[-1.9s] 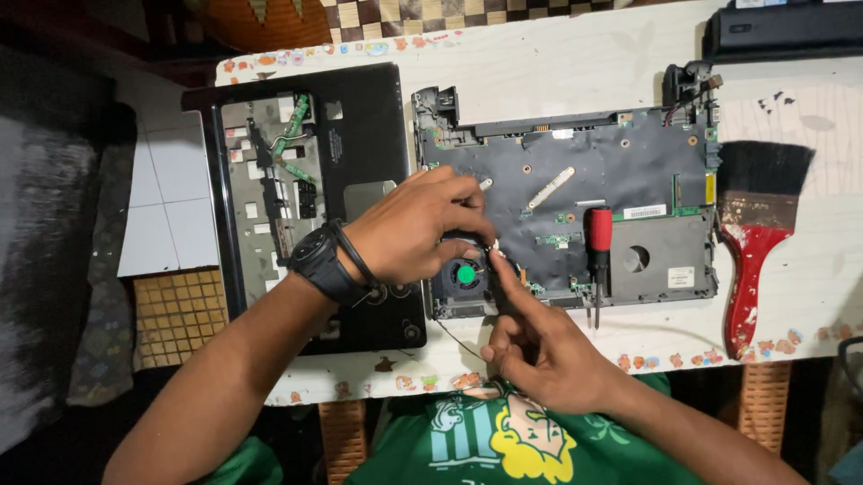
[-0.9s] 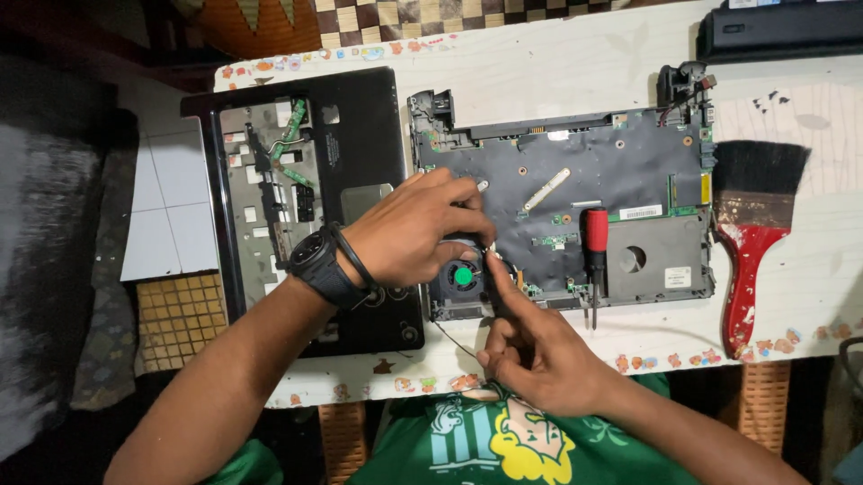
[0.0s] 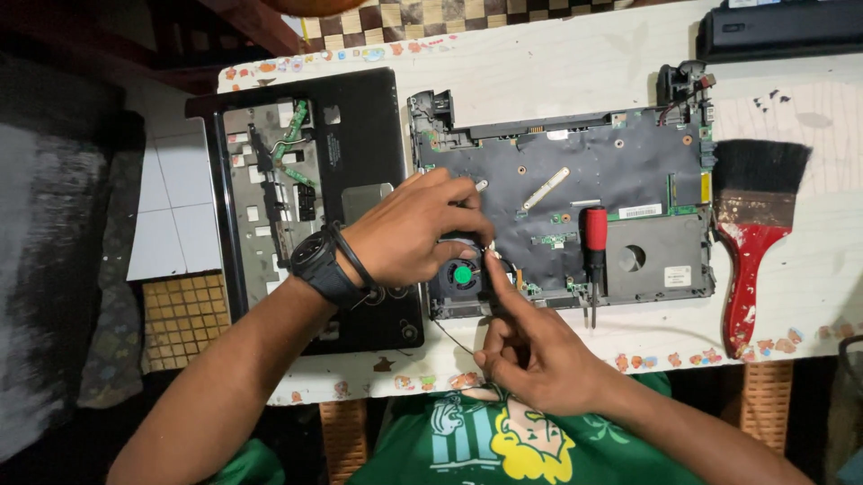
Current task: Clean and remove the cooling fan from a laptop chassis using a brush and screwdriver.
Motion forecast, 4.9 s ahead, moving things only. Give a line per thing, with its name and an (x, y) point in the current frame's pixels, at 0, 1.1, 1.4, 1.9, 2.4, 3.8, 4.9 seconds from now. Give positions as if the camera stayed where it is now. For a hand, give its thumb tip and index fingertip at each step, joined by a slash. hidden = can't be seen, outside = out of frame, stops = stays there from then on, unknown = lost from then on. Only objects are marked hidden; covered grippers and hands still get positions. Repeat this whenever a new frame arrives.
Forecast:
left hand: (478, 257)/(486, 244) (473, 255)/(486, 243) (474, 257)/(486, 244) (475, 256)/(485, 243) (475, 255)/(487, 243) (480, 290)/(474, 231) (488, 313)/(464, 262)
right hand: (481, 360)/(488, 252) (498, 356)/(492, 253) (501, 356)/(491, 252) (506, 358)/(489, 253) (502, 357)/(492, 252) (570, 320)/(580, 256) (738, 267)/(774, 230)

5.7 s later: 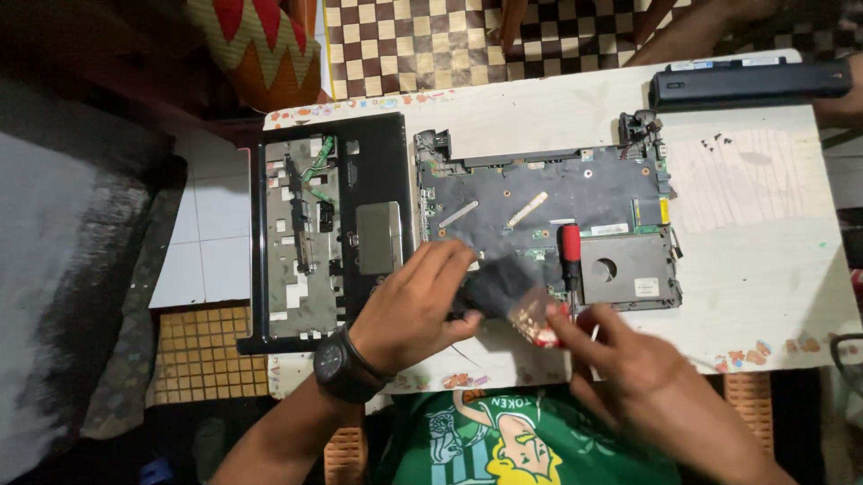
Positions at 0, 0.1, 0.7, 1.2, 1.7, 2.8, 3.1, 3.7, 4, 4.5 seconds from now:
black laptop cooling fan: (465, 291) (467, 288) (487, 287) (487, 287) hidden hidden (474, 238) (479, 250) (473, 238) (471, 249)
red-handled paintbrush: (542, 323) (552, 327) (580, 289) (592, 270) (558, 285) (567, 294) (574, 289) (586, 265) (559, 284) (581, 269)
left hand: (478, 311)/(474, 255) (470, 327)/(470, 252) (483, 310)/(491, 244) (481, 305)/(492, 246) (482, 295)/(492, 235) (469, 241)/(470, 192) (456, 239)/(490, 210) (464, 241)/(495, 212) (462, 242)/(491, 210) (451, 244)/(482, 213)
right hand: (571, 375)/(547, 317) (585, 377)/(552, 328) (619, 355)/(574, 297) (609, 342)/(586, 272) (590, 357)/(556, 284) (594, 353)/(572, 292) (612, 355)/(579, 286) (608, 329)/(587, 265) (600, 343)/(566, 284) (608, 326)/(589, 265)

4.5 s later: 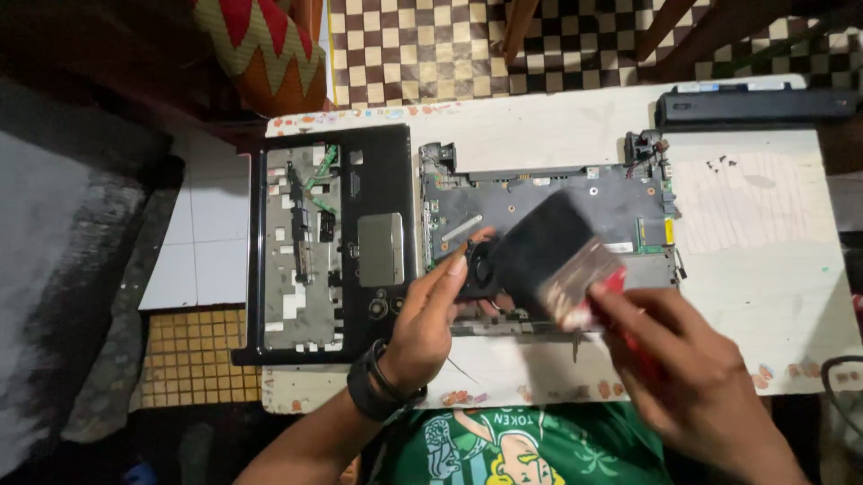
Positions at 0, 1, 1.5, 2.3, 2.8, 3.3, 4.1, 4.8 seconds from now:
black laptop cooling fan: (479, 268) (483, 252) (474, 258) (462, 267) (468, 289) (454, 270) (456, 257) (455, 260)
red-handled paintbrush: (592, 294) (568, 299) (563, 326) (563, 315) (596, 283) (584, 297) (600, 290) (553, 329)
left hand: (459, 263)/(490, 231) (467, 264)/(497, 236) (479, 281)/(508, 236) (449, 265)/(474, 243) (455, 262)/(466, 299) (437, 249)/(464, 266) (450, 251)/(454, 237) (458, 256)/(445, 255)
right hand: (616, 351)/(599, 289) (613, 361)/(576, 290) (603, 388)/(563, 321) (602, 374)/(563, 317) (621, 337)/(605, 280) (616, 343)/(592, 293) (603, 339)/(605, 295) (591, 385)/(550, 331)

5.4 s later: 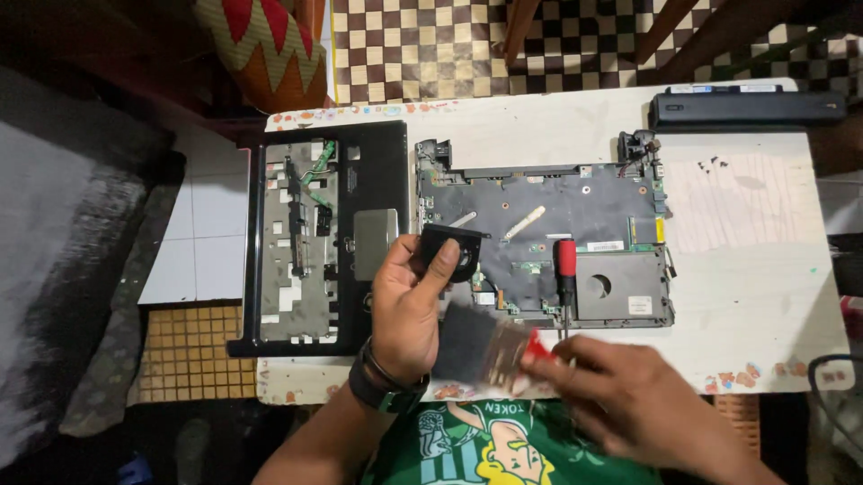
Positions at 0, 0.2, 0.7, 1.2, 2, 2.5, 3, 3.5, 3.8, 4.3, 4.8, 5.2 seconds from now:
black laptop cooling fan: (452, 253) (449, 259) (456, 261) (458, 257) (457, 263) (453, 253) (453, 251) (469, 253) (475, 249) (479, 247) (487, 250) (476, 263)
red-handled paintbrush: (523, 358) (573, 299) (597, 284) (532, 349) (563, 313) (584, 294) (550, 330) (570, 297) (590, 284) (627, 286) (622, 267) (733, 232)
left hand: (449, 249)/(439, 244) (459, 256)/(439, 223) (454, 252)/(433, 256) (451, 252)/(433, 240) (464, 263)/(460, 249) (448, 255)/(434, 238) (449, 252)/(435, 246) (473, 280)/(469, 253) (472, 284)/(470, 245) (461, 273)/(475, 251) (470, 271)/(486, 258) (467, 283)/(461, 246)
right hand: (565, 401)/(527, 360) (609, 358)/(582, 300) (616, 335)/(608, 284) (570, 394)/(536, 347) (595, 368)/(564, 318) (608, 350)/(593, 295) (585, 378)/(552, 330) (593, 341)/(573, 300) (616, 330)/(597, 283) (639, 334)/(635, 296) (635, 318)/(630, 269) (729, 272)/(756, 223)

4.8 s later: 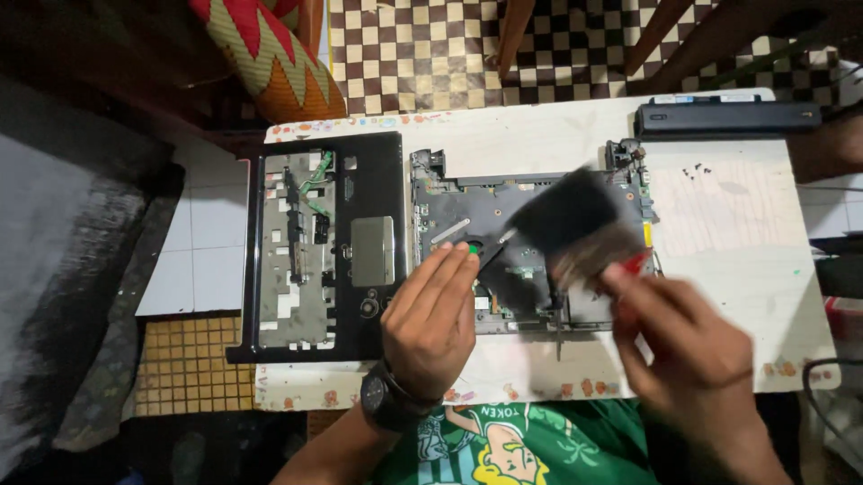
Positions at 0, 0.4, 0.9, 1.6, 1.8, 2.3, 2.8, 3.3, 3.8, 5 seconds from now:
black laptop cooling fan: (477, 253) (467, 266) (447, 277) (451, 278) (467, 292) (466, 288) (462, 297) (463, 309) stops
red-handled paintbrush: (607, 268) (714, 234) (724, 279) (715, 278) stops
red and black screwdriver: (559, 275) (559, 275) (559, 275) (559, 275) (563, 278) (568, 273) (590, 340) (581, 340) (573, 331) (559, 324)
left hand: (462, 274)/(477, 261) (459, 285)/(452, 249) (440, 281)/(425, 257) (462, 293)/(435, 251) (479, 302)/(462, 266) (481, 300)/(464, 262) (477, 300)/(463, 280) (490, 310)/(474, 289) (492, 309)/(478, 293) (483, 312)/(474, 289)
right hand: (622, 318)/(614, 270) (713, 274)/(735, 226) (724, 315)/(739, 277) (620, 297)/(635, 266) (549, 289)/(577, 268) (561, 281)/(576, 270) (631, 378)/(656, 338) (620, 376)/(647, 341) (619, 367)/(647, 348) (602, 349)/(606, 307)

